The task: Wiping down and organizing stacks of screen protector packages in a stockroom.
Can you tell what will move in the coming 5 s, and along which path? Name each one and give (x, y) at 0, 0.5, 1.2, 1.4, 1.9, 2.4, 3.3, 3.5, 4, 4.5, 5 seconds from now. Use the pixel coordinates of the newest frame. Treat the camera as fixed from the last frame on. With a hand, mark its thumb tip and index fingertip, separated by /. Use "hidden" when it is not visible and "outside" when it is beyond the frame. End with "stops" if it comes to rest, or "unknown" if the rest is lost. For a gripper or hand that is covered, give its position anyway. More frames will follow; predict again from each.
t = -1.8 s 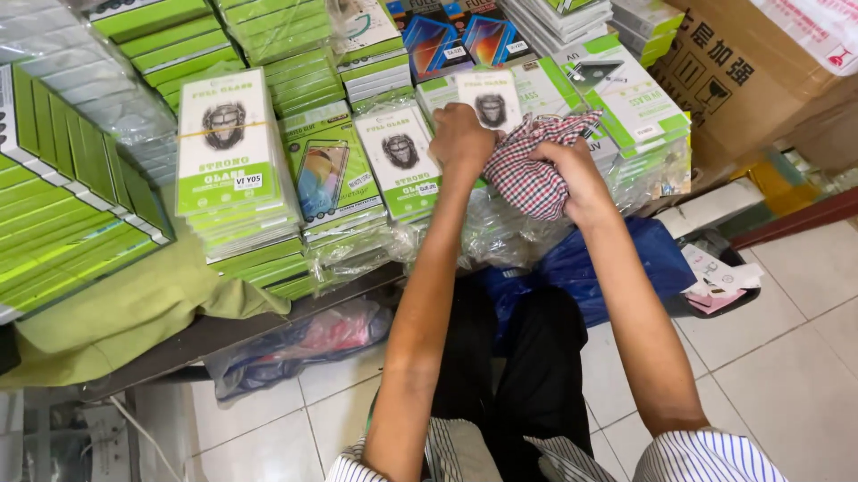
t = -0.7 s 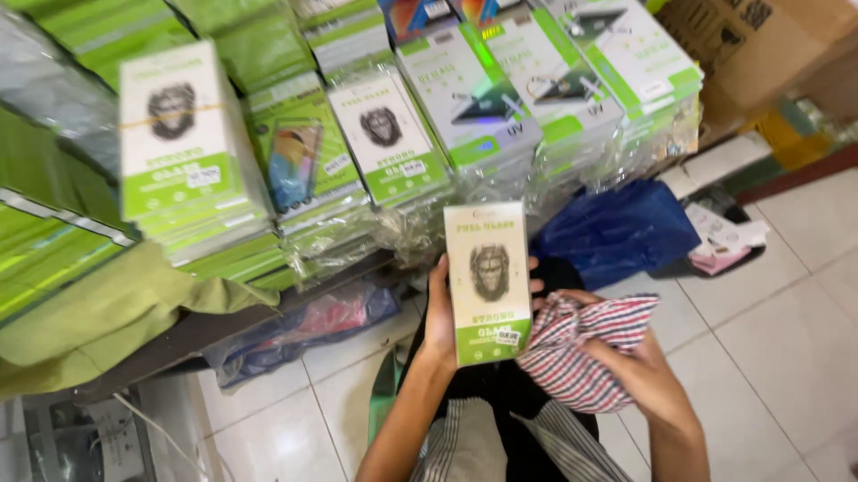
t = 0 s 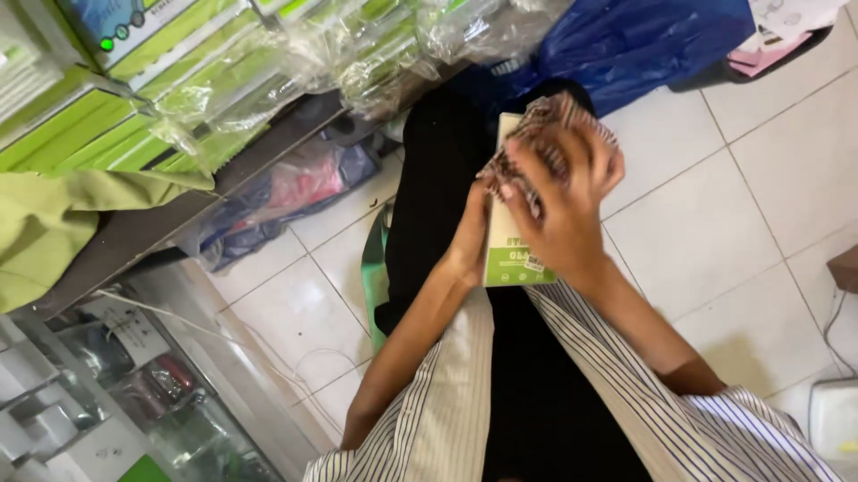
red and white checkered cloth: (547, 145) (505, 213) (533, 141) (492, 260) (547, 158) (539, 138) (547, 151) (513, 207) (602, 126) (489, 215) (555, 143)
small bundle of white and green Full Glass packages: (517, 208) (506, 185) (504, 203) (498, 193) (517, 190) (512, 208) (518, 184) (515, 175) (533, 211) (497, 198) (516, 206)
left hand: (481, 178)/(529, 180) (464, 161)/(525, 163) (466, 167)/(523, 169) (450, 162)/(516, 166) (467, 170)/(522, 173) (485, 185)/(519, 190) (464, 151)/(519, 158) (468, 146)/(518, 144) (525, 185)/(507, 138) (448, 153)/(520, 135) (474, 151)/(542, 148)
right hand: (505, 199)/(505, 159) (487, 250)/(483, 205) (536, 178)/(529, 130) (503, 264)/(477, 244) (529, 189)/(529, 154) (535, 133)/(558, 106) (510, 199)/(498, 173) (496, 217)/(492, 184) (611, 124)/(619, 88) (492, 229)/(493, 184) (506, 195)/(500, 165)

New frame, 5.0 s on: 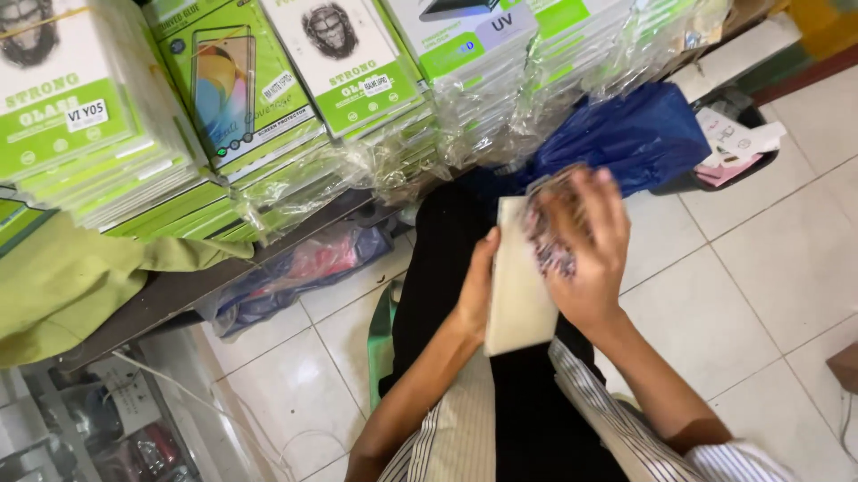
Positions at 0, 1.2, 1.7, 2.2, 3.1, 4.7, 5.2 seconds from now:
red and white checkered cloth: (556, 225) (555, 245) outside (505, 94) stops
small bundle of white and green Full Glass packages: (523, 274) (452, 182) (341, 54) (341, 54) (351, 41) (513, 304) (521, 299)
left hand: (486, 227)/(544, 226) (447, 224)/(404, 142) (355, 91)/(319, 52) (355, 92)/(319, 54) (371, 108)/(296, 23) (514, 302)/(497, 280) (522, 294)/(507, 268)
right hand: (515, 265)/(510, 240) (521, 237)/(526, 200) (416, 38)/outside (403, 61)/(400, 46) (370, 27)/(373, 34) unknown

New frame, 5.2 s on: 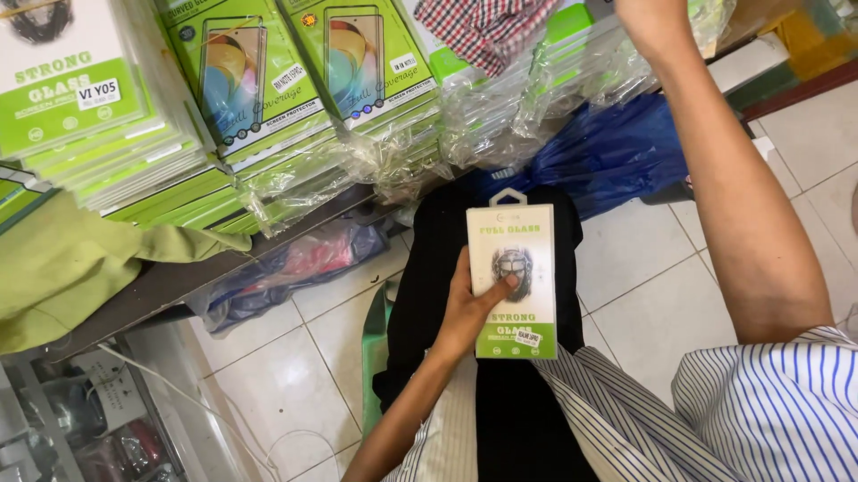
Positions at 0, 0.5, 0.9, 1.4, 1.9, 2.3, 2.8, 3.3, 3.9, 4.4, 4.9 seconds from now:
small bundle of white and green Full Glass packages: (513, 281) (510, 256) (513, 241) (538, 230) (524, 271) (525, 306) (528, 305) (545, 298) (526, 304) (534, 294) (538, 281)
yellow rubber band: hidden hidden hidden hidden hidden hidden hidden hidden hidden (510, 237) (466, 251)
left hand: (516, 276)/(501, 250) (513, 255)/(496, 225) (516, 248)/(491, 213) (539, 239)/(505, 186) (548, 267)/(581, 260) (544, 216)/(580, 249) (497, 202)/(519, 230) (490, 218)/(505, 245) (479, 214)/(500, 247) (479, 221)/(484, 242) (422, 224)/(445, 234)

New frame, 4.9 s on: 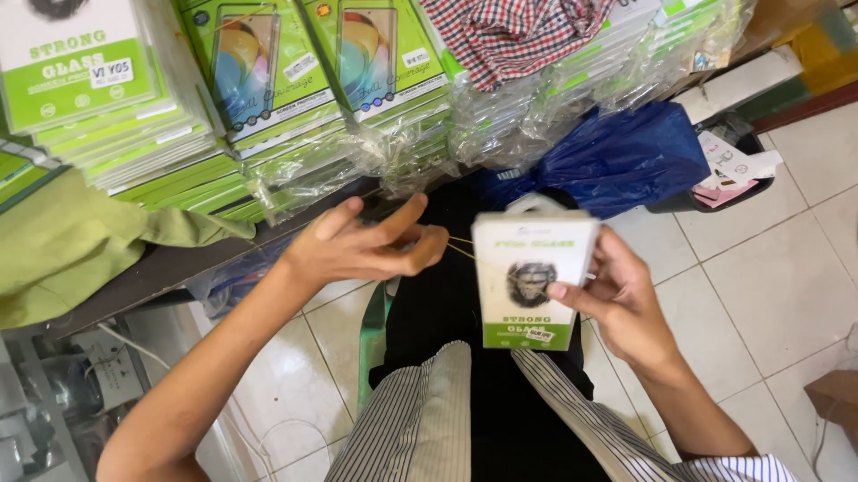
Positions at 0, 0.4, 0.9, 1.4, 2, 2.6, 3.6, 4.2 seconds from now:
small bundle of white and green Full Glass packages: (532, 281) (536, 252) (497, 239) (504, 241) outside outside outside outside
thick banded stack of Full Glass packages labelled VI Y05: (91, 64) (91, 64) (91, 64) (91, 64) (91, 64) (91, 64) (135, 109) outside
yellow rubber band: (461, 246) (507, 251) (497, 240) (504, 237) (403, 150) outside outside hidden
left hand: (417, 217)/(440, 228) (457, 254)/(468, 239) (488, 267)/(485, 226) (490, 271)/(490, 234) (365, 49)/outside outside outside (131, 29)/outside
right hand: (550, 291)/(556, 235) (551, 265)/(567, 202) (559, 252)/(566, 223) (554, 242)/(553, 236) (421, 50)/outside (260, 1)/outside outside/(52, 5) (225, 49)/outside

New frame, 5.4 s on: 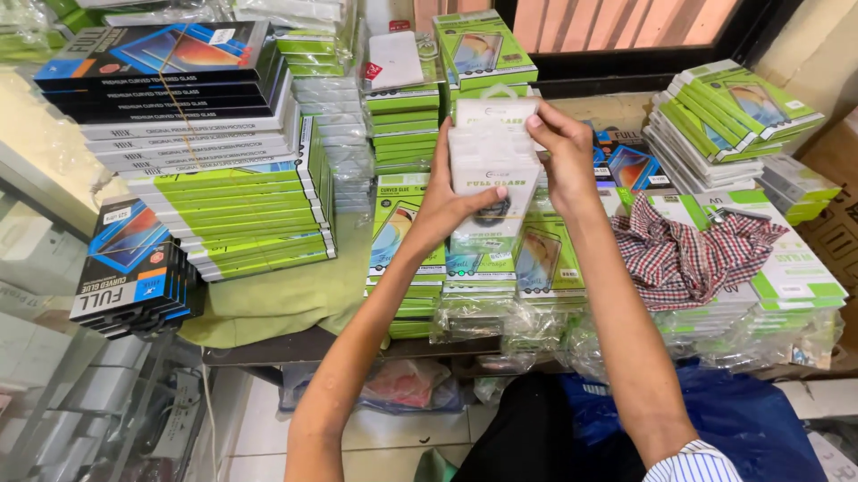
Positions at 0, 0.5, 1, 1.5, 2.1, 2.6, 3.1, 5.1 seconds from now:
small bundle of white and green Full Glass packages: (492, 201) (492, 202) (489, 194) (492, 201) (500, 187) (473, 149) (413, 174) (401, 186)
thick banded stack of Full Glass packages labelled VI Y05: (493, 145) (491, 143) (485, 138) (489, 140) (492, 145) (468, 227) (414, 248) (399, 244)
yellow rubber band: (491, 218) (491, 220) (488, 211) (492, 215) (481, 181) (468, 143) (413, 170) hidden
left hand: (504, 192)/(450, 114) (501, 193)/(446, 118) (499, 177)/(446, 123) (433, 148)/(445, 127) (429, 156)/(450, 144) (412, 154)/(432, 157) (389, 178)/(399, 183) unknown
right hand: (532, 115)/(526, 92) (534, 134)/(513, 119) (546, 159)/(511, 143) (547, 161)/(517, 143) (495, 222)/(494, 184) (488, 161)/(467, 157) (421, 180)/(421, 211) (651, 236)/(663, 214)

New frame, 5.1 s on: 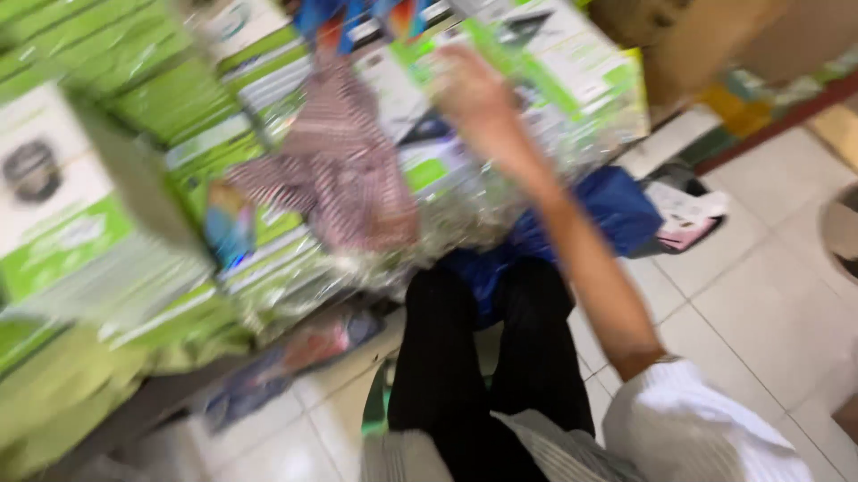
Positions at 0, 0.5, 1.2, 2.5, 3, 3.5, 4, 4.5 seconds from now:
bunch of white and green UV glass boxes: (563, 56) (563, 56) (584, 23) (571, 88) (574, 94) (555, 94) stops
right hand: (439, 93)/(442, 58) (612, 50)/(620, 41) (600, 12)/(603, 29) (553, 58)/(548, 51) (577, 74)/(576, 74) (610, 100)/(612, 105) (618, 143)/(624, 129) (584, 169)/(599, 171)

